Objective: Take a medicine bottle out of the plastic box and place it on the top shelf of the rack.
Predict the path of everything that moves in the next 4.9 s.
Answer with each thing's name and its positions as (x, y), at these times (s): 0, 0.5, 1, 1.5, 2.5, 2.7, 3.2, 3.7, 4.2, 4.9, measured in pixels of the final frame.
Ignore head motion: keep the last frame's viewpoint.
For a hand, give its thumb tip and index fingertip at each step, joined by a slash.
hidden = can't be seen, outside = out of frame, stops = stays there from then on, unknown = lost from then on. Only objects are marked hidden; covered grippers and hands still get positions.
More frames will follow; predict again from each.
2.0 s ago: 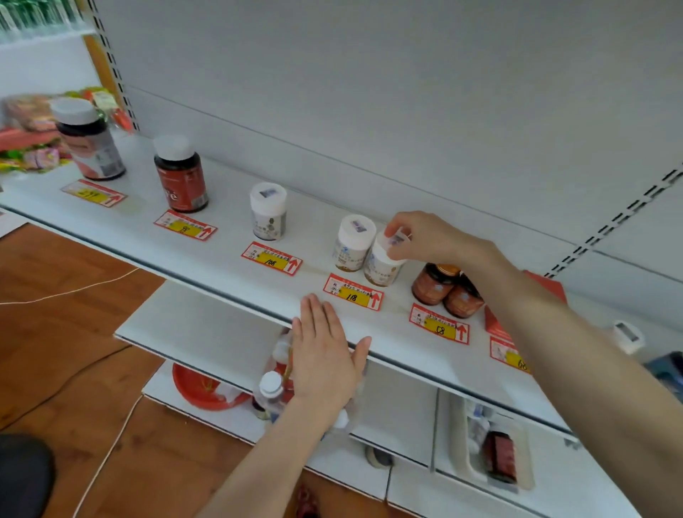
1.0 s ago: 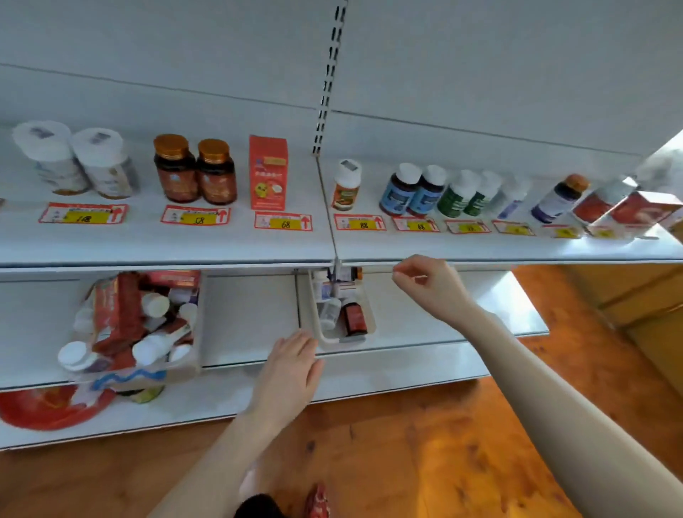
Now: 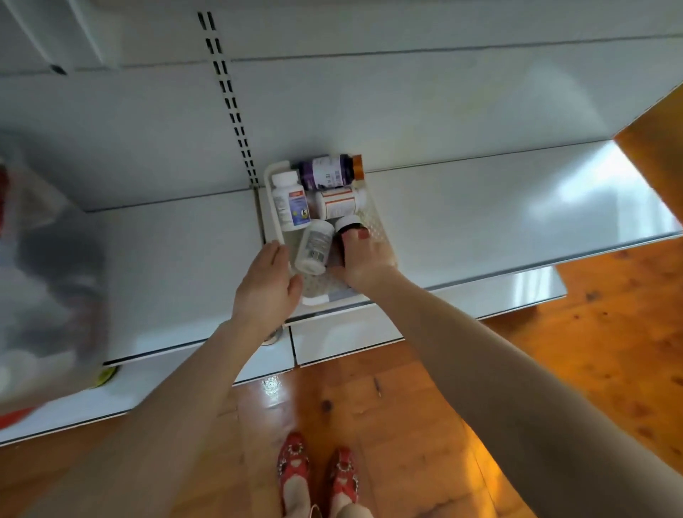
red Fe bottle with white cap: (350, 236) (348, 238) (373, 228) (409, 247) (529, 396) (493, 407) hidden hidden hidden hidden
white bottle with gray-trimmed label: (314, 247) (314, 247) (314, 247) (332, 261) (386, 483) hidden hidden hidden hidden hidden
left hand: (294, 277)/(283, 254) (297, 274)/(282, 242) (319, 261)/(307, 234) (342, 275)/(320, 270) unknown
right hand: (335, 262)/(347, 235) (340, 263)/(363, 234) (376, 239)/(388, 217) (424, 268)/(419, 243) (656, 461)/(468, 343) unknown

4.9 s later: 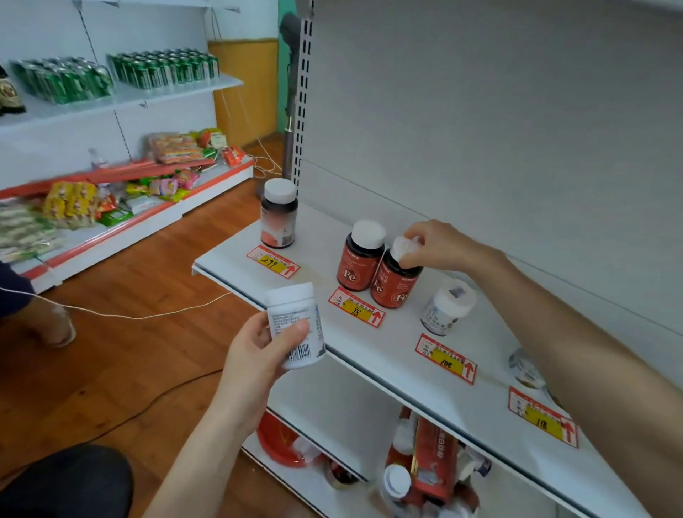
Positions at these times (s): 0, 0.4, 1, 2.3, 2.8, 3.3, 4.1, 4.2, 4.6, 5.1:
white bottle with gray-trimmed label: (296, 325) (317, 307) (414, 384) (478, 326) (483, 329) stops
left hand: (305, 330)/(301, 308) (307, 301)/(328, 304) (394, 358)/(409, 371) (438, 407)/(404, 385) outside outside outside outside outside outside
right hand: (401, 260)/(401, 239) (394, 229)/(400, 212) (435, 356)/(432, 349) (482, 314)/(490, 297) outside outside outside outside outside outside

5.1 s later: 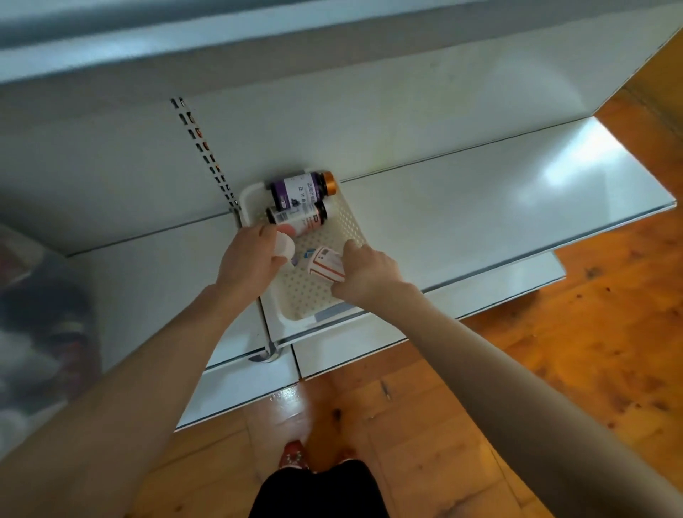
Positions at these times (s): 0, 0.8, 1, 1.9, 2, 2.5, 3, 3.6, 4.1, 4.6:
white bottle with orange label: (328, 265) hidden hidden hidden hidden hidden hidden outside stops
white bottle with blue label: (284, 248) outside hidden hidden hidden hidden hidden hidden hidden hidden
left hand: (282, 255)/(275, 230) outside unknown

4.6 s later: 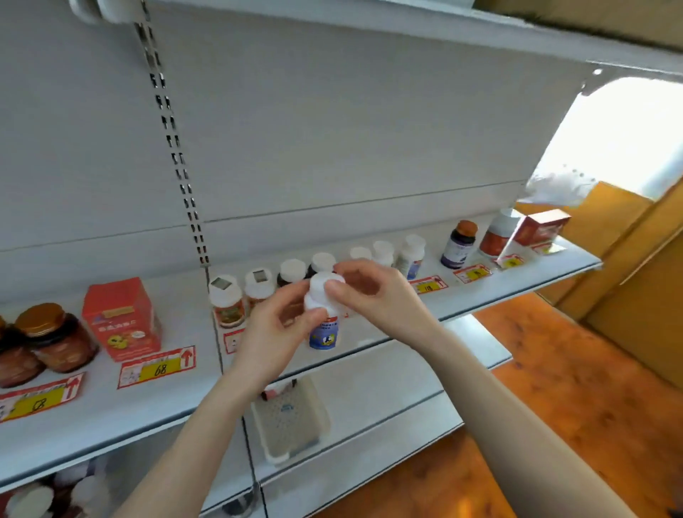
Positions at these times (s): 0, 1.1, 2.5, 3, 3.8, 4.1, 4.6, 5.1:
white bottle with blue label: (324, 311) (432, 254) stops
purple bottle with orange cap: (282, 371) (282, 371) (282, 371) (282, 371) (278, 368) (283, 371) (338, 396) (339, 411)
left hand: (328, 309)/(326, 282) (434, 326)/(424, 333) (405, 405)/(396, 412) (286, 467)/(280, 470) (277, 453)/(264, 450) (276, 453)/(262, 451) (284, 391)/(275, 380) (287, 394)/(272, 379)
right hand: (324, 285)/(327, 271) (437, 238)/(429, 231) (444, 287)/(435, 286) (355, 395)/(351, 389) (295, 368)/(289, 352) (290, 378)/(297, 364) (343, 393)/(353, 384) (346, 401)/(351, 396)

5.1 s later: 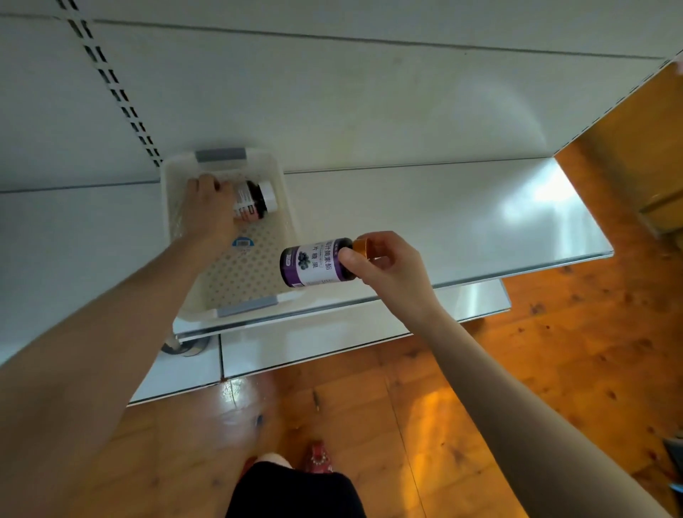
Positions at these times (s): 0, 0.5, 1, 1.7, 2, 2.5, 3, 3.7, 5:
purple bottle with orange cap: (321, 263) (354, 353) hidden hidden hidden outside hidden hidden hidden
dark bottle with pink label: (245, 201) (222, 288) hidden hidden hidden hidden hidden hidden hidden
left hand: (246, 221)/(224, 191) (256, 305)/(212, 278) unknown
right hand: (341, 249)/(353, 244) (398, 323)/(392, 268) unknown

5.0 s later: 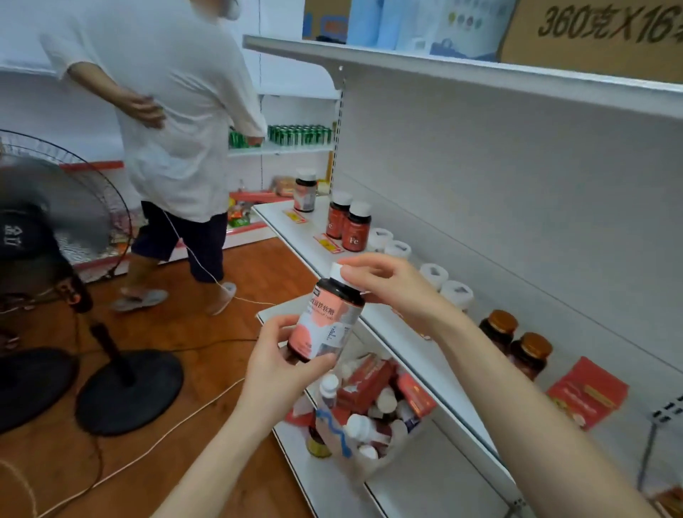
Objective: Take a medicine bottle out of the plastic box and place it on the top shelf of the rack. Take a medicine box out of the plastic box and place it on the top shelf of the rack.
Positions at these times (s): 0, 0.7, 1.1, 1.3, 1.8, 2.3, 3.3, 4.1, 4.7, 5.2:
dark bottle with pink label: (327, 317) (304, 181) (312, 175) (311, 185) (310, 189) (309, 187) hidden hidden hidden hidden
dark red medicine box: (366, 382) (366, 382) (366, 382) (366, 382) (366, 382) (366, 382) (366, 382) (372, 375) (334, 370) (357, 416)
white bottle with red label: (367, 429) (367, 429) (367, 429) (367, 429) (367, 429) (367, 429) (367, 429) (367, 422) (365, 419) outside
left hand: (338, 354)/(309, 317) (300, 225)/(284, 206) (294, 243)/(286, 232) (294, 242)/(286, 243) (294, 238)/(288, 242) (294, 238)/(289, 240) (297, 404)/(302, 401) (370, 395)/(359, 375) (323, 380)/(330, 369) (337, 423)/(367, 394)
right hand: (338, 271)/(334, 262) (306, 166)/(308, 160) (312, 162)/(321, 160) (312, 174)/(322, 171) (313, 177)/(323, 175) (331, 173)/(338, 170) (383, 401)/(384, 403) (349, 418)/(380, 428) (362, 420)/(387, 427) outside

